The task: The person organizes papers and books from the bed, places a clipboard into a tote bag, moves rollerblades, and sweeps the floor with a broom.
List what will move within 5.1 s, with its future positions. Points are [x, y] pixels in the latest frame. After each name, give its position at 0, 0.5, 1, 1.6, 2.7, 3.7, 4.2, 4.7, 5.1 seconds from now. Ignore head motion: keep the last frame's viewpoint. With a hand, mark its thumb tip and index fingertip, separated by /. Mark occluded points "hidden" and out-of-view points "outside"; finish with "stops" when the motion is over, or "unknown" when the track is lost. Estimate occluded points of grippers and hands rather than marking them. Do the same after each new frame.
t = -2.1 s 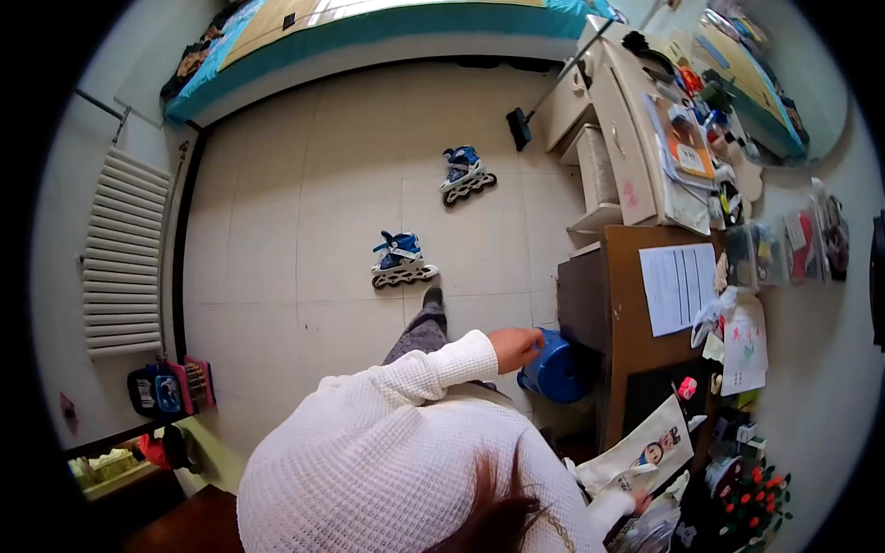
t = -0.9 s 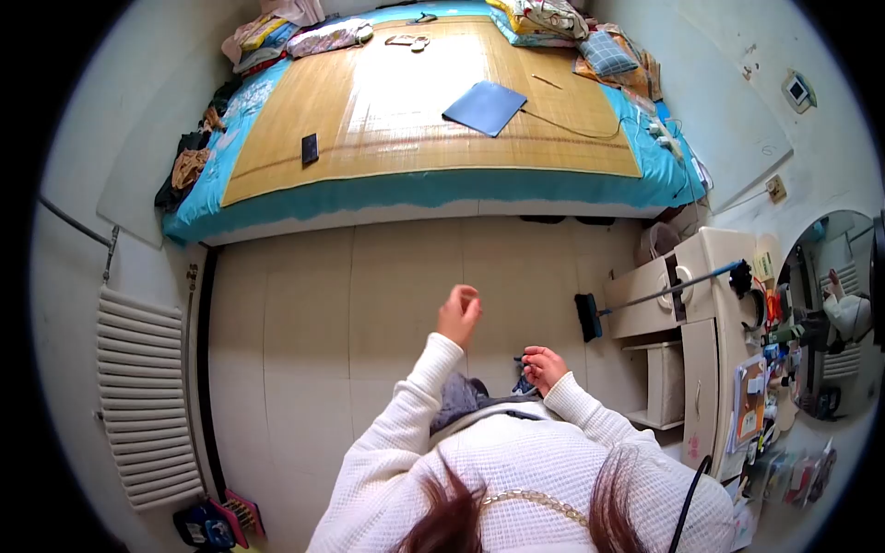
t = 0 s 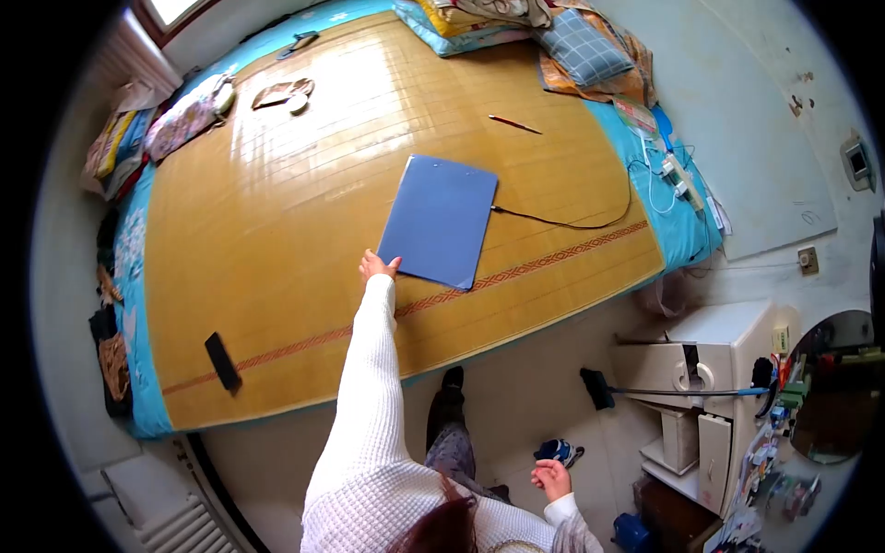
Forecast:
blue clipboard folder: [438, 221] [448, 227] [596, 502] outside outside outside outside outside outside
left hand: [399, 261]/[366, 252] [410, 274]/[400, 261] [551, 538]/[560, 521] outside outside outside outside outside outside
right hand: [538, 469]/[539, 463] [536, 470]/[538, 462] [565, 552]/[572, 545] outside outside outside outside outside outside

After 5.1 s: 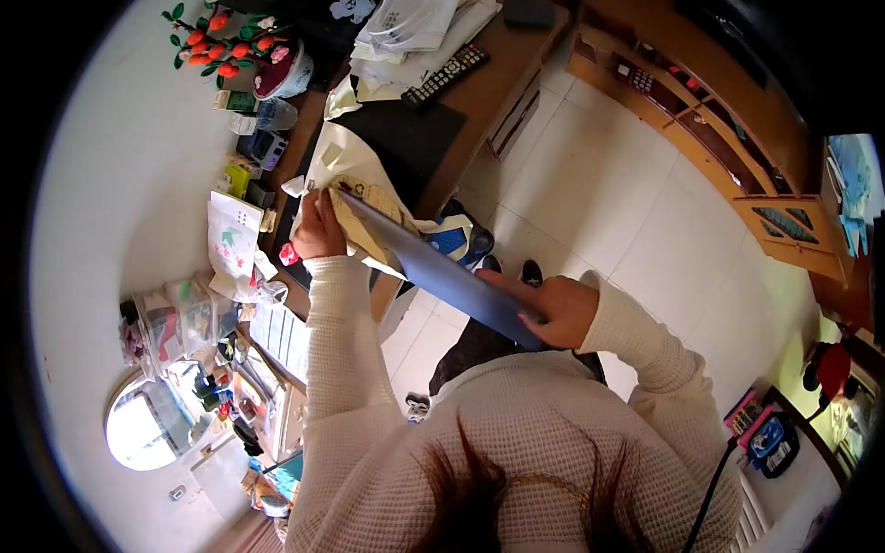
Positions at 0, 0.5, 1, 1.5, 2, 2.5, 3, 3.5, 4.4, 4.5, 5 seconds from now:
blue clipboard folder: [440, 271] [438, 253] [416, 284] [385, 311] [548, 276] [477, 318] [403, 324] [415, 322] [406, 310] [415, 303] [430, 272]
cream printed tote bag: [353, 187] [332, 173] [316, 187] [311, 204] [340, 222] [340, 223] [336, 193] [344, 200] [361, 203] [365, 197] [373, 206]
left hand: [326, 192]/[320, 189] [333, 191]/[324, 176] [291, 218]/[289, 208] [283, 218]/[279, 213] [351, 254]/[344, 246] [325, 225]/[322, 217] [336, 236]/[331, 224] [340, 277]/[333, 270] [392, 274]/[378, 255] [400, 257]/[388, 240] [476, 268]/[463, 245]
right hand: [529, 322]/[497, 270] [492, 278]/[486, 261] [470, 301]/[468, 294] [486, 309]/[485, 295] [703, 277]/[692, 251] [665, 279]/[650, 261] [566, 262]/[550, 262] [547, 279]/[539, 265] [507, 271]/[512, 246] [504, 275]/[509, 248] [495, 288]/[498, 266]

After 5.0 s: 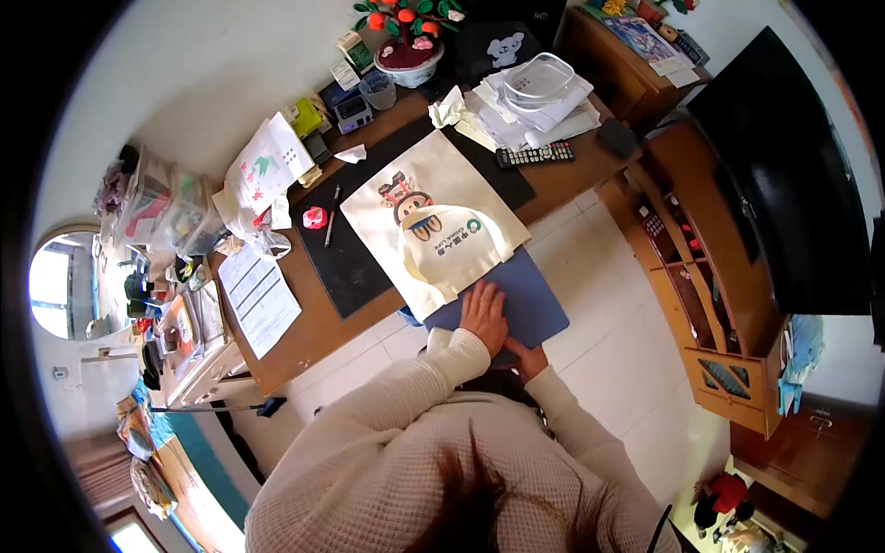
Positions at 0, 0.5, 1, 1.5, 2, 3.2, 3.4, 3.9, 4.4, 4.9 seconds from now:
blue clipboard folder: [509, 301] [485, 298] [483, 295] [477, 289] hidden [299, 287] [299, 287] [299, 287] hidden hidden
cream printed tote bag: [433, 224] [433, 224] [424, 218] [422, 221] [414, 208] [383, 208] [383, 205] [392, 211] [406, 208] [388, 214]
crumpled pale yellow tissue: [448, 109] [448, 109] [448, 109] [448, 109] [448, 109] [448, 109] [448, 109] [448, 109] [448, 109] [421, 109]
left hand: [501, 317]/[501, 295] [472, 320]/[460, 296] [448, 239]/[433, 227] [438, 268]/[426, 253] [421, 285]/[415, 273] [424, 263]/[422, 259] [415, 212]/[412, 210] [382, 302]/[363, 304] [373, 293]/[372, 294] [398, 344]/[400, 346]
right hand: [508, 340]/[511, 324] [497, 342]/[499, 334] [489, 343]/[487, 338] [474, 322]/[472, 314] [446, 244]/[439, 248] [388, 227]/[399, 213] [389, 233]/[400, 219] [453, 273]/[461, 252] [493, 254]/[499, 243] [451, 126]/[429, 108]

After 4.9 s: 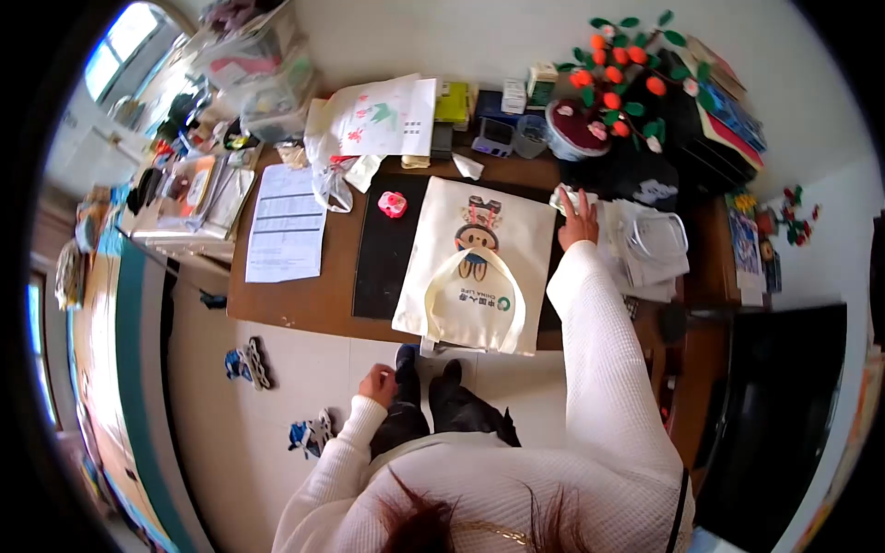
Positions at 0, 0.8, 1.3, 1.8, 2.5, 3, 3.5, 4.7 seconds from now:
crumpled pale yellow tissue: [564, 198] [411, 284] [293, 356] [210, 358] [171, 319] [142, 343] [135, 329] hidden
small white paper scrap: [467, 166] [455, 164] [264, 368] hidden hidden hidden hidden hidden
crumpled beige paper: [292, 155] [292, 155] [292, 155] [292, 155] [223, 156] hidden hidden hidden
left hand: [391, 373]/[390, 374] [351, 414]/[352, 414] [243, 359]/[262, 349] [188, 361]/[199, 351] [154, 315]/[163, 312] [138, 347]/[130, 341] [123, 360]/[123, 365] [111, 323]/[113, 325]
right hand: [569, 225]/[565, 196] [460, 168]/[462, 160] [281, 361]/[274, 351] [198, 363]/[193, 353] [228, 173]/[228, 172] [128, 346]/[133, 340] [125, 330]/[125, 332] [124, 198]/[130, 188]

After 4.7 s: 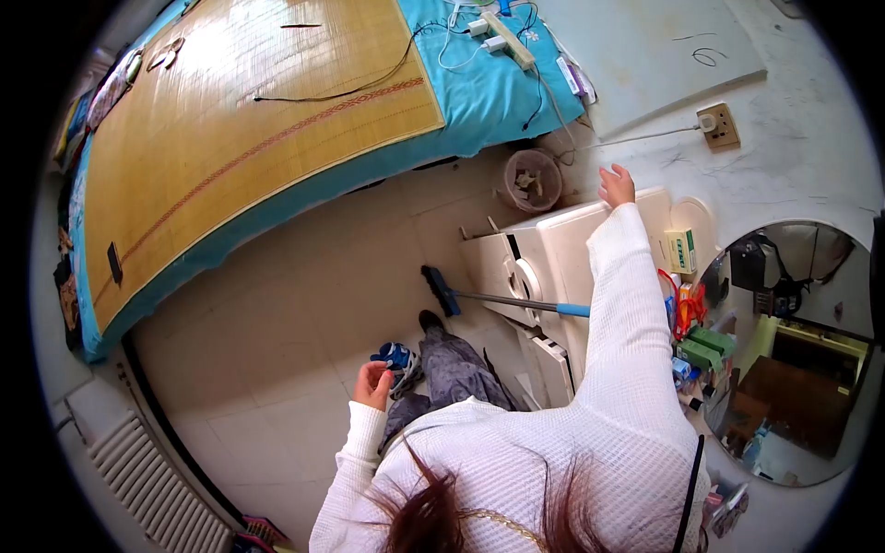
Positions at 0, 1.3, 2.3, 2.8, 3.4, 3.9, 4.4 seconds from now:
broom with blue grip: [505, 300] [391, 337] [268, 287] [298, 282] [259, 310] [266, 317] hidden
black smartphone: [115, 263] [115, 263] [115, 263] [115, 263] [118, 265] [119, 277] [127, 350]
left hand: [389, 373]/[384, 367] [364, 522]/[368, 519] [201, 426]/[204, 425] [124, 315]/[120, 317] [117, 269]/[116, 273] [112, 289]/[118, 280] [114, 371]/[131, 359]
right hand: [599, 170]/[611, 165] [443, 459]/[446, 445] [254, 327]/[255, 324] [263, 344]/[271, 325] [192, 354]/[206, 340] [208, 365]/[216, 361] [213, 361]/[216, 366]

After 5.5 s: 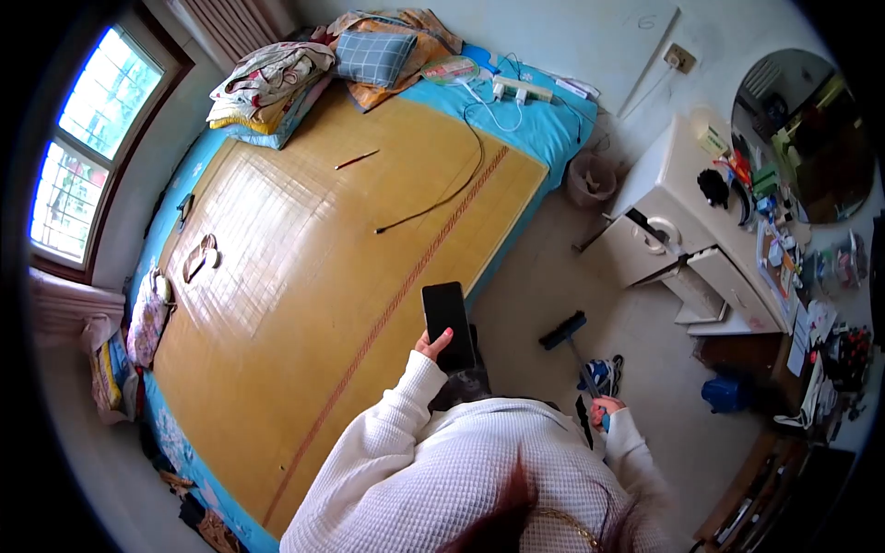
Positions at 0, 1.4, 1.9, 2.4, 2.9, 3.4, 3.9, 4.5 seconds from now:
broom with blue grip: [579, 362] [561, 263] [554, 233] [578, 207] [603, 314] [587, 265] [576, 265] [549, 341]
black smartphone: [447, 325] [376, 163] [376, 191] [426, 259] [465, 254] [471, 267] [477, 321] [505, 329]
red pencil: [357, 159] [353, 160] [369, 177] [417, 241] [461, 233] [468, 240] [465, 294] [494, 299]
left hand: [449, 331]/[449, 321] [359, 158]/[355, 158] [369, 183]/[369, 189] [416, 248]/[415, 252] [458, 242]/[458, 246] [464, 251]/[463, 256] [464, 306]/[465, 309] [492, 311]/[491, 314]
right hand: [598, 398]/[599, 403] [590, 289]/[591, 285] [567, 268]/[572, 273] [578, 226]/[576, 231] [604, 349]/[603, 354] [583, 300]/[581, 297] [574, 302]/[571, 296] [560, 374]/[556, 366]

